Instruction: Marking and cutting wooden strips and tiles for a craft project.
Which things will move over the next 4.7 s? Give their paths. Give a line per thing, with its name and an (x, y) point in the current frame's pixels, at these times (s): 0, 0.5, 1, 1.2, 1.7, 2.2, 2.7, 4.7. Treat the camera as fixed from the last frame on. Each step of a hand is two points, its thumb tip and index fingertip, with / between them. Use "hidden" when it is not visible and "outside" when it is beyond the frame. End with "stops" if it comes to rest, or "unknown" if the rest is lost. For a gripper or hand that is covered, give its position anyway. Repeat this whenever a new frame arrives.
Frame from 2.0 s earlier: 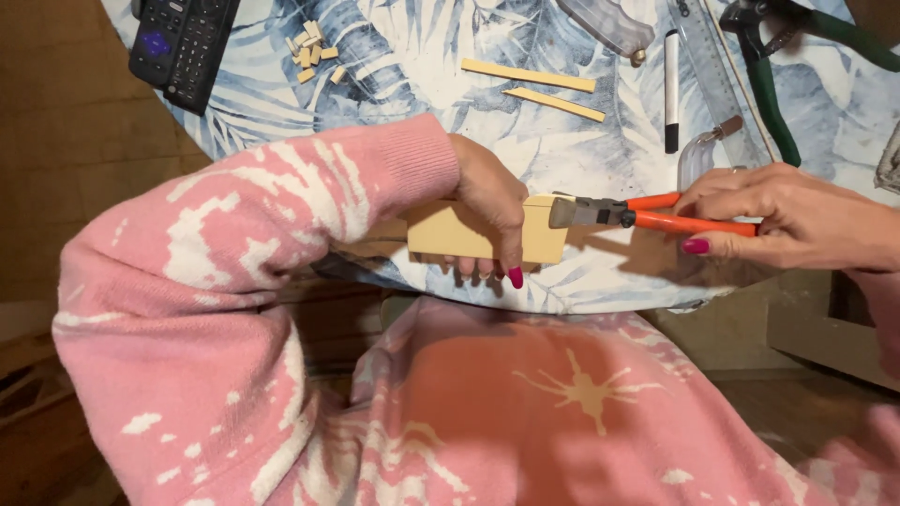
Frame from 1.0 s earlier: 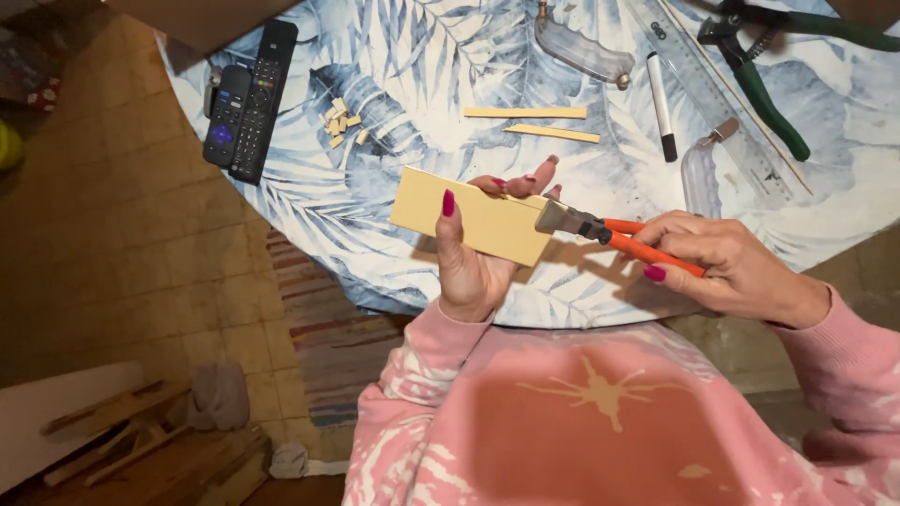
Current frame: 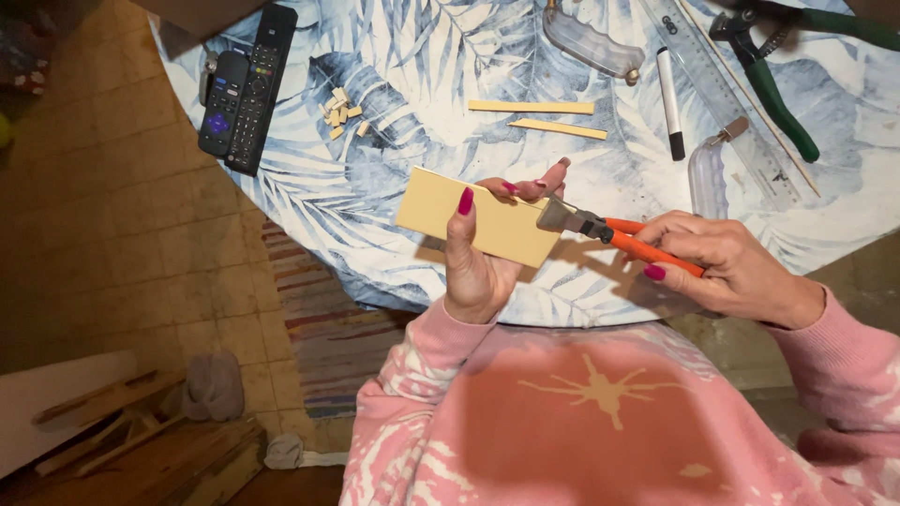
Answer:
yellow rectangular tile: (478, 218) (481, 207) (487, 207) (487, 207) (494, 147) (475, 128) (488, 175) (476, 102)
orange-handled pliers: (616, 233) (620, 221) (621, 225) (621, 226) (621, 164) (626, 120) (773, 77) outside
green-handled tile nippers: (779, 51) (779, 51) (779, 51) (779, 51) (779, 51) (779, 51) (779, 51) outside
short yellow tile offcut: hidden hidden hidden hidden (539, 128) (552, 113) (562, 104) (562, 104)
left hand: (463, 209)/(508, 194) (468, 180)/(509, 190) (467, 180)/(508, 203) (466, 180)/(508, 203) (449, 154)/(471, 134) (444, 149)/(453, 140) (455, 186)/(477, 158) (499, 162)/(477, 75)
right hand: (657, 270)/(653, 269) (651, 257)/(646, 210) (654, 259)/(634, 233) (655, 260)/(635, 235) (655, 211)/(657, 164) (655, 158)/(651, 157) (768, 151)/(788, 149) (868, 24)/outside

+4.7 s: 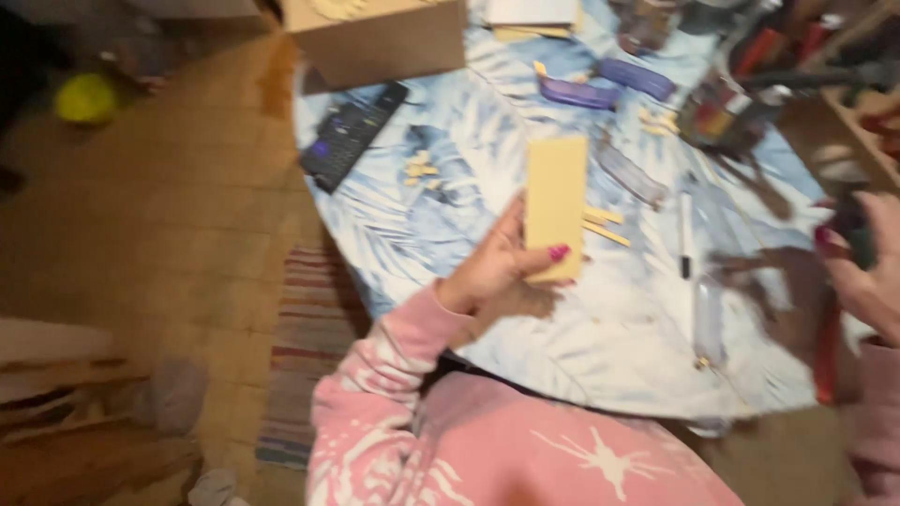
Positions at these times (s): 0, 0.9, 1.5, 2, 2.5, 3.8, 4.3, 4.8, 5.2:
yellow rectangular tile: (555, 208) (704, 288) (831, 391) (853, 435) (708, 354) (552, 316) (547, 331) stops
green-handled tile nippers: (851, 225) (835, 367) outside outside outside outside stops
grey-white cloth rag: outside outside outside outside hidden outside (829, 336) (710, 333) (619, 330)
left hand: (562, 253)/(559, 191) (726, 321)/(749, 284) (860, 413)/outside (890, 462)/outside (745, 384)/(761, 353) (578, 334)/(586, 308) (604, 372)/(636, 382) (557, 371)/(578, 355) (558, 385)/(571, 343)
right hand: (831, 243)/(839, 228) (842, 408)/(824, 359) outside outside outside outside unknown

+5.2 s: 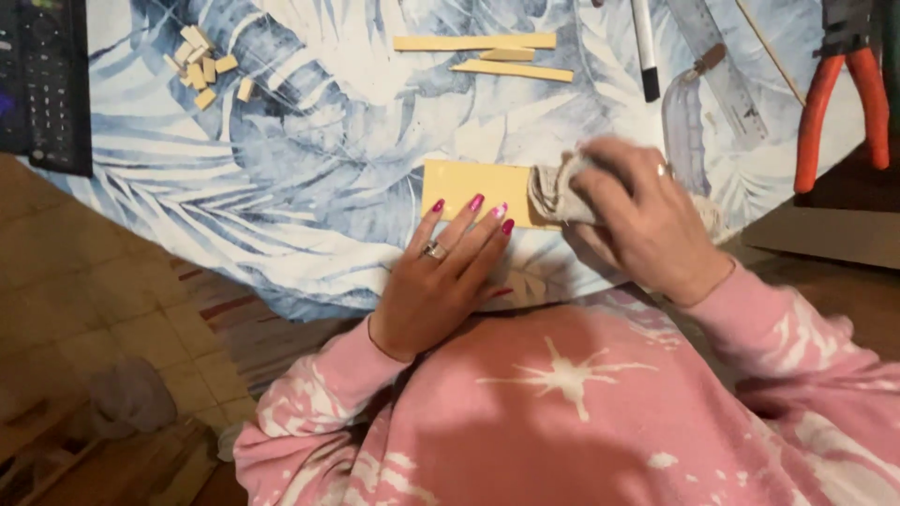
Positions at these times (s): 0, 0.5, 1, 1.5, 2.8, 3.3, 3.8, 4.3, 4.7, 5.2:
yellow rectangular tile: (492, 194) (492, 194) (492, 194) (492, 194) (516, 206) (516, 207) (522, 209) (518, 205) (502, 230) (502, 230)
grey-white cloth rag: (565, 190) (474, 160) (451, 154) (473, 163) hidden outside outside outside hidden hidden
clear plastic ruler: (717, 63) (717, 63) (717, 63) (717, 63) (717, 63) (717, 63) (724, 42) (740, 59) (635, 213) (570, 279)
left hand: (503, 282)/(505, 228) (506, 277)/(501, 220) (502, 284)/(499, 221) (502, 287)/(501, 224) (530, 237)/(533, 176) (528, 239)/(523, 177) (522, 247)/(520, 176) (527, 242)/(483, 162) (479, 280)/(428, 228) (502, 330)/(497, 303)
right hand: (582, 223)/(587, 171) (493, 197)/(483, 162) (486, 199)/(465, 156) (508, 183)/(486, 154) outside (781, 105)/(792, 87) (751, 120)/(800, 88) (829, 99)/(856, 93) (745, 251)/(773, 231) (658, 225)/(695, 199)

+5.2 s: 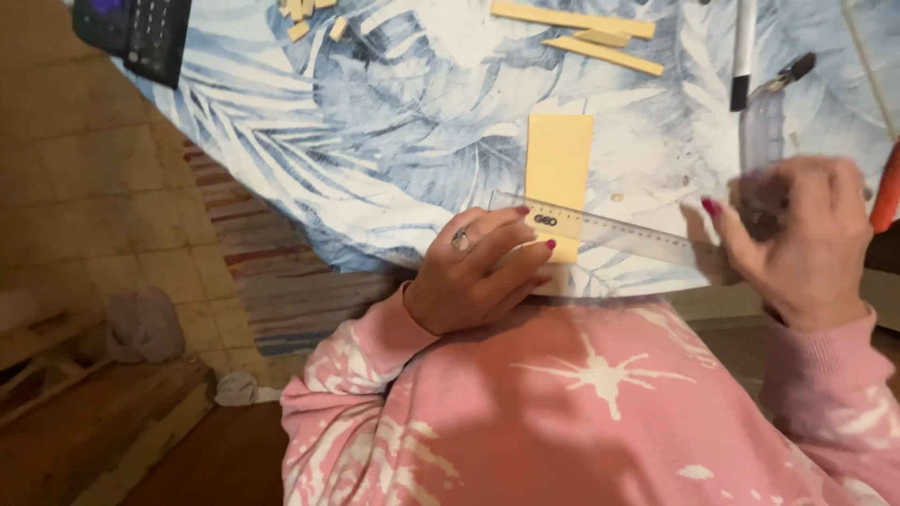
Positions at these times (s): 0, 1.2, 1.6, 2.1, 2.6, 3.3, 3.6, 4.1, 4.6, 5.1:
clear plastic ruler: (626, 236) (621, 187) (764, 106) (696, 192) (665, 212) (694, 216) (715, 219) (774, 227) stops
white marker with black cap: (744, 49) (744, 49) (744, 49) (744, 49) (744, 49) (706, 112) (706, 149) (873, 21) (659, 102) (643, 134)
translucent grey pistol-grip glass cutter: (761, 138) (761, 138) (840, 100) outside stops
left hand: (540, 279)/(547, 245) (515, 212)/(510, 129) (539, 249)/(547, 158) (488, 126)/(460, 24) (459, 229)/(456, 184) (636, 232)/(632, 155) (642, 230)/(630, 208) (592, 173)/(593, 159) (625, 187)/(625, 151) (607, 200)/(602, 183)
right hand: (720, 210)/(769, 186) (653, 233)/(657, 192) (828, 170)/(818, 166) (751, 203)/(752, 177) (726, 211)/(741, 176) (714, 151)/(711, 132) (740, 158)/(706, 162) outside (871, 51)/(876, 18) (696, 163)/(687, 143)

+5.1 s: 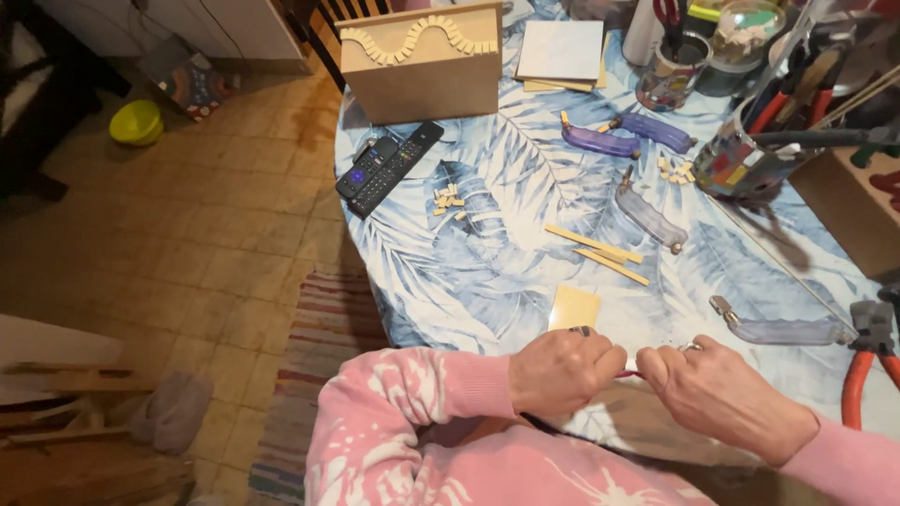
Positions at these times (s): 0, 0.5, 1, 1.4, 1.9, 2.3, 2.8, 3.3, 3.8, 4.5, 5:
clear plastic ruler: (680, 372) (680, 372) (666, 376) (663, 382) (657, 377) (656, 386) (656, 386) (656, 386) (644, 396) (639, 380) (634, 376)
white marker with black cap: (631, 367) (771, 357) (719, 387) (712, 398) (692, 392) (763, 399) (779, 361) (768, 335) (665, 398) (677, 388) (677, 392)
translucent grey pistol-grip glass cutter: (785, 330) (785, 330) (785, 330) (785, 330) (785, 330) (785, 330) (755, 332) (737, 332) (747, 353) stops
left hand: (605, 381)/(602, 367) (578, 393)/(584, 330) (585, 403)/(570, 301) (587, 421)/(594, 350) (543, 374)/(574, 367) (556, 388)/(579, 375) (543, 397)/(569, 384) (546, 407)/(570, 389) (556, 427)/(578, 401) (591, 463)/(578, 396) (593, 458)/(582, 398)
right hand: (661, 379)/(654, 365) (751, 361)/(745, 349) (701, 385)/(691, 365) (668, 401)/(678, 358) (664, 392)/(661, 354) (722, 409)/(749, 352) (748, 368)/(759, 334) (739, 354)/(752, 325) (626, 416)/(630, 386) (631, 412)/(655, 388) (629, 414)/(654, 392)

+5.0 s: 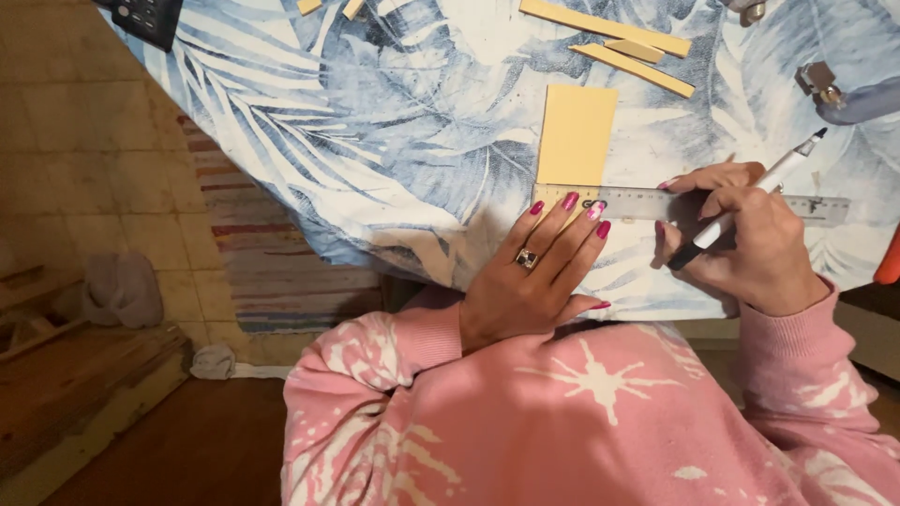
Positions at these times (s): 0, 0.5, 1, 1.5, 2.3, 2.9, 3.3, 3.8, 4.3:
clear plastic ruler: (692, 205) (691, 205) (710, 189) stops
white marker with black cap: (745, 200) (746, 197) (787, 187) (643, 156) (641, 165) (641, 168) stops
right hand: (660, 226)/(710, 206) (663, 226)/(709, 201) (858, 214)/(788, 156) (594, 172)/(597, 164) (595, 175)/(600, 170) (595, 177)/(596, 171) (595, 180)/(588, 175) (594, 182)/(588, 175) (607, 180)/(590, 173)

